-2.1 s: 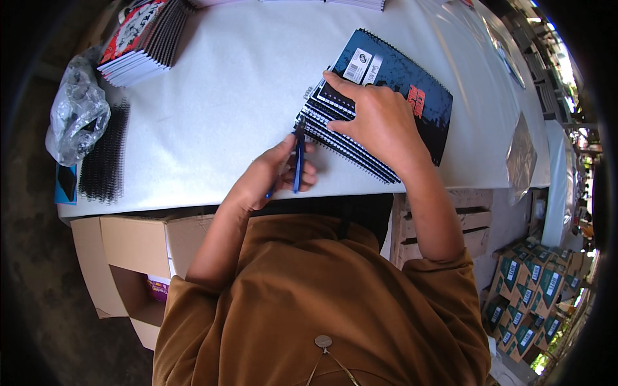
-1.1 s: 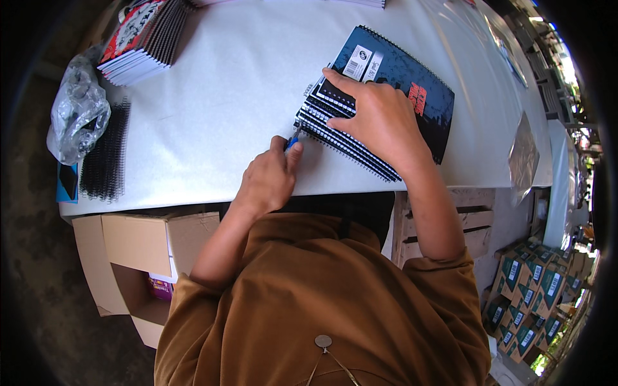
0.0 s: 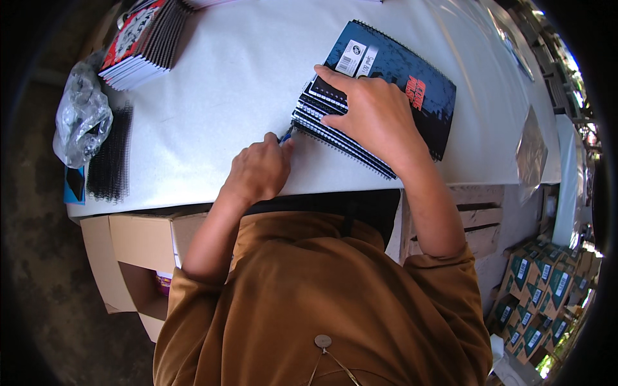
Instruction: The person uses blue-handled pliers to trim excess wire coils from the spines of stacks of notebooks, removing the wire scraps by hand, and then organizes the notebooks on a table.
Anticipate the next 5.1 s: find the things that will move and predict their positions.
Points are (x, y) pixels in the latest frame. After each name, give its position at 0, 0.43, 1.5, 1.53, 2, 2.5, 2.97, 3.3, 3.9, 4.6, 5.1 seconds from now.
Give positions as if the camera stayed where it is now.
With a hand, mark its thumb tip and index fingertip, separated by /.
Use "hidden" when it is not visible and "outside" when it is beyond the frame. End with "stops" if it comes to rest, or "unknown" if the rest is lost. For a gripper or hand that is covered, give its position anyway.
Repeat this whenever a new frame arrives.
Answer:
blue-handled pliers: (284, 138) (277, 157) (194, 138) stops
stack of dark blue spiral notebooks: (381, 95) (381, 95) (381, 95) (381, 95) (381, 95) (377, 91) (366, 107) (364, 107) (379, 198) (373, 104) (363, 121)
bunch of black wire scraps: hidden hidden (182, 163) (169, 156) hidden hidden hidden hidden hidden hidden hidden
left hand: (283, 145)/(274, 147) (271, 134)/(300, 155) (158, 160)/(164, 140) (150, 159)/(156, 138) (60, 143)/(67, 123) (352, 186)/(361, 144) (334, 193)/(289, 127) (319, 127)/(300, 97) (359, 195)/(348, 123) (310, 160)/(293, 56) (299, 169)/(304, 90)
right hand: (335, 118)/(324, 73) (335, 117)/(325, 74) (169, 196)/(156, 147) (173, 198)/(159, 145) (354, 117)/(356, 82) (433, 70)/(412, 73) (434, 88)/(413, 89) (423, 76)/(397, 89) (407, 230)/(383, 200) (396, 183)/(420, 113) (380, 185)/(404, 123)

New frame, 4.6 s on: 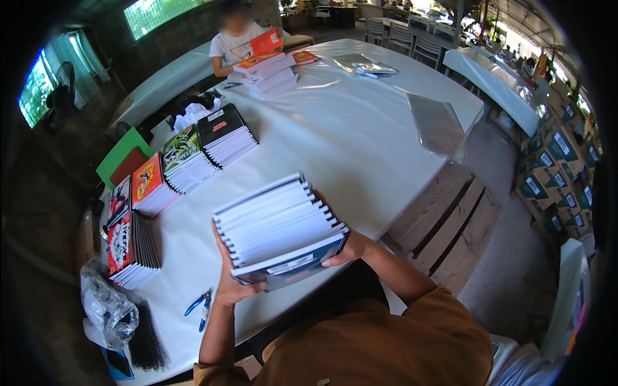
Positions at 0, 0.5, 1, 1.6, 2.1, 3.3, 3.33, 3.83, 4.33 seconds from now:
stack of dark blue spiral notebooks: (280, 234) (291, 243) (301, 233) (305, 224) (316, 172) (270, 110) stops
small wire coil offcut: (235, 252) (235, 252) (235, 252) (258, 244) hidden (280, 175) stops
left hand: (264, 288)/(225, 235) (278, 297)/(248, 248) (289, 250)/(271, 231) (261, 256)/(262, 245) (278, 193)/(280, 189) (280, 186)/(282, 182) stops
right hand: (326, 267)/(313, 214) (330, 273)/(316, 224) (344, 238)/(329, 233) (340, 226)/(325, 221) (341, 170)/(330, 173) (283, 99)/(280, 108) (282, 99)/(279, 108) (286, 99)/(286, 109) (281, 91)/(281, 108)

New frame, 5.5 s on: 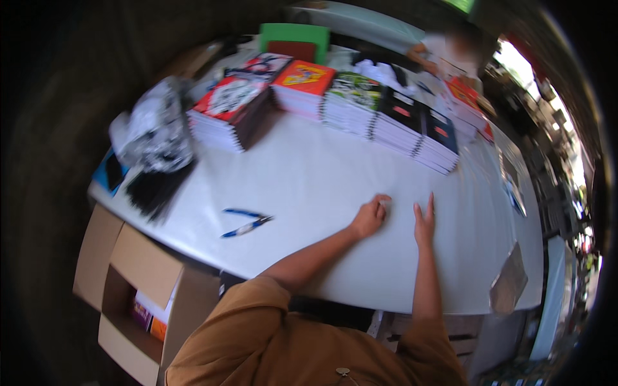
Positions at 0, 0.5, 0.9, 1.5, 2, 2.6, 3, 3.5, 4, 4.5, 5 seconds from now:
white sheet of paper: (154, 305) (154, 305) (154, 305) (154, 305) (163, 292) (156, 274) (211, 269) (217, 258) (192, 253) (171, 294) (185, 305)
left hand: (384, 206)/(387, 203) (112, 167)/(108, 163) (141, 162)/(145, 157) (166, 324)/(159, 322) (166, 300)/(162, 313) (183, 298)/(167, 288) (166, 265)/(184, 259) (178, 260)/(182, 258) (176, 276)/(170, 250) (156, 286)/(160, 284) (188, 308)/(170, 295)
right hand: (417, 206)/(431, 195) (314, 256)/(329, 231) (304, 248)/(316, 223) (178, 311)/(162, 307) (195, 298)/(178, 287) (175, 260)/(175, 250) (223, 243)/(221, 231) (247, 231)/(254, 224) (220, 256)/(223, 241) (183, 306)/(160, 266) (180, 297)/(181, 293)

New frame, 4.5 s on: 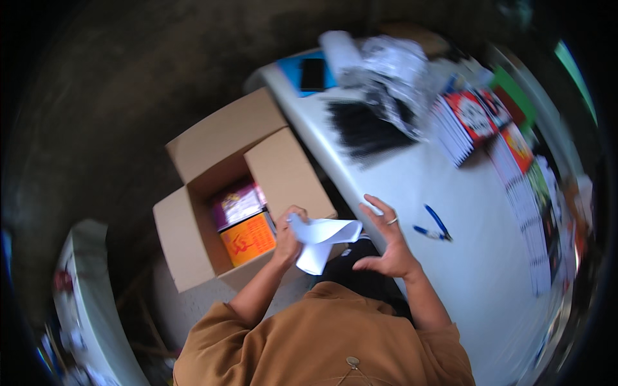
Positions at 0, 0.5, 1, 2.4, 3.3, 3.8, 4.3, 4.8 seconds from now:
white sheet of paper: (322, 239) (326, 256) (327, 249) (401, 96) hidden hidden hidden hidden
clear plastic bag of scraps: (396, 82) (396, 82) (396, 82) (394, 72) (409, 69) (410, 67) (409, 73) (412, 78)
bundle of black wire coils: (367, 128) (367, 128) (367, 128) (367, 128) (367, 128) (367, 128) (367, 128) (421, 188)
left hand: (304, 218)/(309, 220) (337, 266)/(313, 237) (349, 252)/(332, 249) (402, 103)/(392, 89) (409, 91)/(403, 82) (420, 92)/(407, 86) (371, 104)/(354, 86) (423, 211)/(425, 159)
right hand: (356, 270)/(354, 216) (324, 246)/(320, 240) (320, 246)/(295, 246) (430, 100)/(426, 89) (435, 114)/(429, 109) (456, 93)/(451, 90) (438, 164)/(441, 149) (418, 238)/(439, 221)

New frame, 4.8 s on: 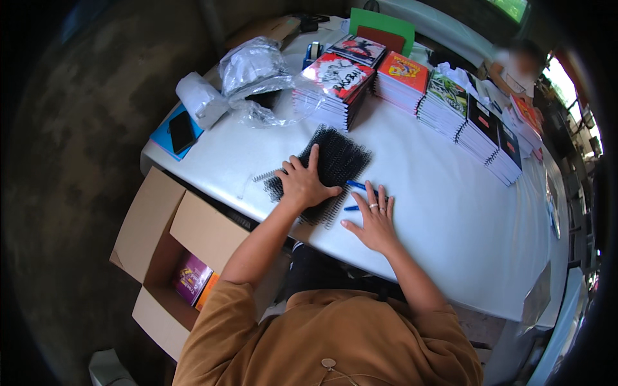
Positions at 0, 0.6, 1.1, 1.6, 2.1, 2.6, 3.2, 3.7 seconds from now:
bundle of black wire coils: (321, 174) (315, 162) (272, 151) stops
single black wire coil: hidden hidden (299, 168) (318, 184) (290, 178) stops
left hand: (335, 192)/(309, 145) (326, 195)/(306, 147) (280, 180)/(267, 149) (222, 296)/(216, 296) stops
right hand: (346, 218)/(358, 190) (355, 204)/(361, 183) (366, 194)/(378, 175) (323, 179)/(345, 151) (287, 138)/(315, 117) (328, 100)/(368, 95) (351, 89)/(366, 81) (367, 91)/(377, 94)

